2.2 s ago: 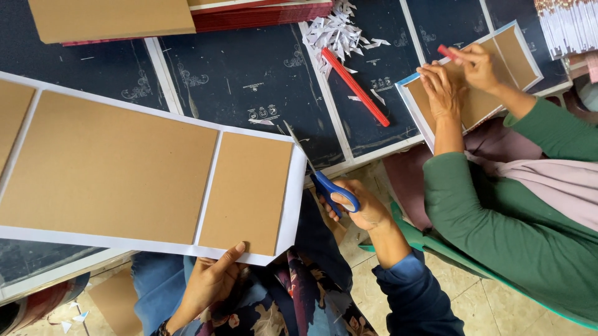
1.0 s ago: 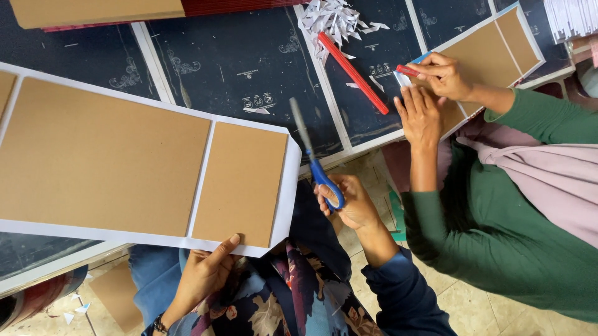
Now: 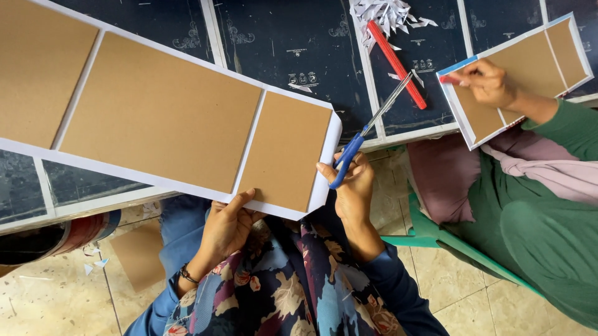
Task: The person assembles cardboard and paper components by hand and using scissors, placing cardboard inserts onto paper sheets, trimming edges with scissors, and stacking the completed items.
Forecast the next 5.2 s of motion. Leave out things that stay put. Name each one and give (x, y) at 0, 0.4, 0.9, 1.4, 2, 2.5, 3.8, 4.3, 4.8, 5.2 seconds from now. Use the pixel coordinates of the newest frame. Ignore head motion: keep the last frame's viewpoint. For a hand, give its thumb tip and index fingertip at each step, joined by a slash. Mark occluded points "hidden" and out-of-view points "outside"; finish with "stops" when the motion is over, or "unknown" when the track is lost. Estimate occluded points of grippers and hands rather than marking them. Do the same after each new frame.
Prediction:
blue-handled scissors: (359, 139) (380, 152) (386, 143) (413, 95) (365, 143) (364, 135) (359, 133) (368, 145) (334, 164) (325, 183)
long white paper sheet with three cardboard panels: (159, 113) (183, 109) (189, 113) (224, 140) (226, 135) (225, 135) (225, 137) (177, 99) (116, 49) (115, 47)
left hand: (248, 194)/(249, 184) (283, 170)/(289, 167) (302, 79)/(307, 39) (280, 48)/(283, 39) (265, 41)/(266, 28) stops
right hand: (319, 165)/(338, 159) (328, 167)/(351, 163) (341, 156)/(365, 150) (373, 115)/(390, 115) (351, 171)/(349, 169) (353, 158)/(349, 160) (345, 151)/(343, 162) (356, 162)/(351, 169) (328, 187)/(330, 191) (323, 208)/(322, 211)

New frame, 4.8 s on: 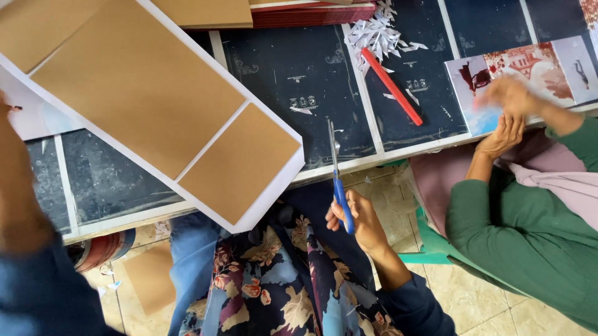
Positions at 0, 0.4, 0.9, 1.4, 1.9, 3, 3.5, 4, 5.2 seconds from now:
blue-handled scissors: (337, 182) (329, 201) (327, 189) (325, 194) (323, 189) (319, 185) (329, 182) (337, 176) (381, 146)
long white paper sheet with three cardboard panels: (137, 86) (136, 85) (144, 89) (145, 89) (146, 91) (146, 96) (147, 97) (172, 92) (218, 162)
left hand: (8, 109)/(21, 107) (212, 222)/(223, 211) (244, 209)/(250, 210) (246, 210)/(251, 205) (248, 212)/(253, 208) (249, 215)/(253, 206) (255, 210)/(260, 208) (286, 184)/(289, 180) (279, 86)/(273, 78)
right hand: (332, 205)/(335, 209) (327, 225)/(328, 229) (330, 214)/(321, 218) (331, 216)/(320, 219) (325, 211)/(318, 218) (316, 205)/(313, 215) (315, 205)/(315, 209) (302, 194)/(316, 194) (355, 163)/(361, 166)

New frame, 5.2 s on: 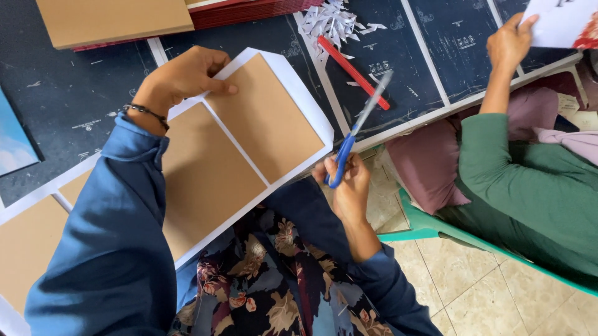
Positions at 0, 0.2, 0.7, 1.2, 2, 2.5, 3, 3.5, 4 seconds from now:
blue-handled scissors: (349, 139) (341, 162) (324, 177) (317, 169) (312, 164) (313, 162) (318, 161) (323, 153) (326, 130)
left hand: (236, 90)/(228, 83) (232, 84)/(231, 77) (229, 82)/(233, 71) (230, 81)/(234, 69) (231, 82)/(234, 70) (231, 84)/(238, 73) (224, 82)/(234, 69) (225, 84)/(230, 76) (213, 65)/(222, 52)
right hand: (327, 160)/(333, 162) (328, 188)/(327, 190) (318, 208)/(311, 203) (312, 200)/(305, 198) (305, 195)/(304, 202) (305, 191)/(305, 200) (315, 187)/(316, 196) (317, 179)/(318, 192) (332, 136)/(335, 125)

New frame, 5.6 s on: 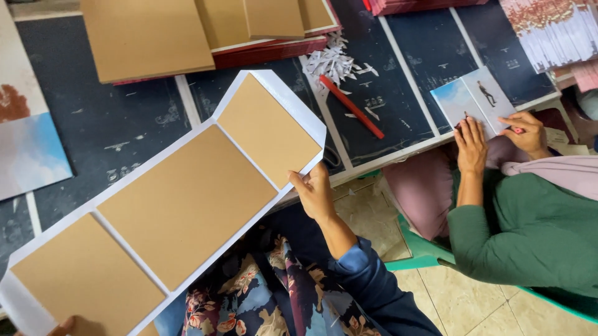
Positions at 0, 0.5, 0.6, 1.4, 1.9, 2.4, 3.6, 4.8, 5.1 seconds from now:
blue-handled scissors: hidden (302, 117) (302, 117) (284, 117) (284, 134) (299, 118) hidden (308, 127) (308, 127)
long white paper sheet with three cardboard panels: (185, 205) (307, 58) outside outside outside outside outside hidden hidden
stack of large brown cardboard sheets: (147, 33) (147, 33) (147, 33) (147, 33) (147, 33) (147, 33) (141, 6) outside outside
narrow brown cardboard pieces: (274, 18) (274, 18) (274, 18) (274, 18) (274, 18) (274, 18) (157, 14) outside outside
right hand: (286, 172)/(293, 151) (425, 75)/(455, 39) (483, 15)/outside (302, 151)/(310, 133) (297, 154)/(305, 142) (311, 134)/(315, 122) (189, 15)/(222, 33) (372, 33)/(376, 21) (209, 176)/(205, 173)

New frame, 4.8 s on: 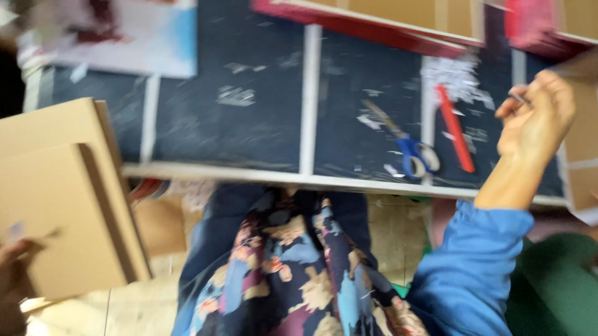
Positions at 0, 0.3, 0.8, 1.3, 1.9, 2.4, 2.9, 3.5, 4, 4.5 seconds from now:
stack of large brown cardboard sheets: (61, 196) (107, 277) (147, 265) (173, 224) stops
narrow brown cardboard pieces: (47, 219) (91, 299) (125, 283) (153, 237) hidden hidden hidden hidden hidden hidden
long red folding stick: (455, 129) (455, 129) (455, 129) (455, 129) (455, 129) (450, 133) (498, 133) (487, 154) stops
pile of white paper scraps: (453, 77) (453, 77) (453, 77) (453, 77) (453, 77) (453, 77) (462, 81) (452, 89) (439, 107) (384, 47)
left hand: (51, 238)/(41, 201) (69, 314)/(57, 303) (105, 293)/(92, 285) (98, 264)/(89, 260) (189, 236)/(195, 232) (356, 117)/(366, 99) (430, 115)/(443, 64) (440, 124)/(464, 64) (425, 110)/(440, 98) (386, 64)/(387, 50)
right hand: (532, 88)/(542, 78) (304, 150)/(301, 146) (298, 148)/(297, 148) (303, 148)/(301, 148) (368, 154)/(366, 149) (454, 147)/(462, 139) (484, 118)/(513, 103) (443, 98)/(453, 80) (444, 109)/(463, 85) (429, 100)/(431, 80)

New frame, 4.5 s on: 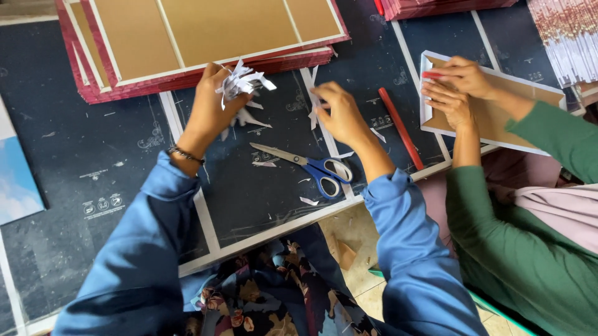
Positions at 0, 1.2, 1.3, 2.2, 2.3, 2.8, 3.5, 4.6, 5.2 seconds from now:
pile of white paper scraps: (237, 82) (207, 107) (206, 107) (242, 118) (240, 119) (229, 133) (54, 154) outside (103, 335)
left hand: (251, 95)/(244, 83) (215, 117)/(211, 80) (216, 117)/(211, 81) (250, 139)/(258, 95) (249, 142)/(258, 96) (242, 137)/(242, 124) (101, 132)/(93, 127) outside (127, 312)/(125, 311)
right hand: (316, 108)/(307, 89) (346, 157)/(345, 149) (346, 155)/(347, 154) (297, 169)/(302, 144) (284, 157)/(295, 125) (344, 135)/(337, 124) (268, 127)/(266, 126) (169, 178)/(151, 180) (144, 213)/(132, 211)

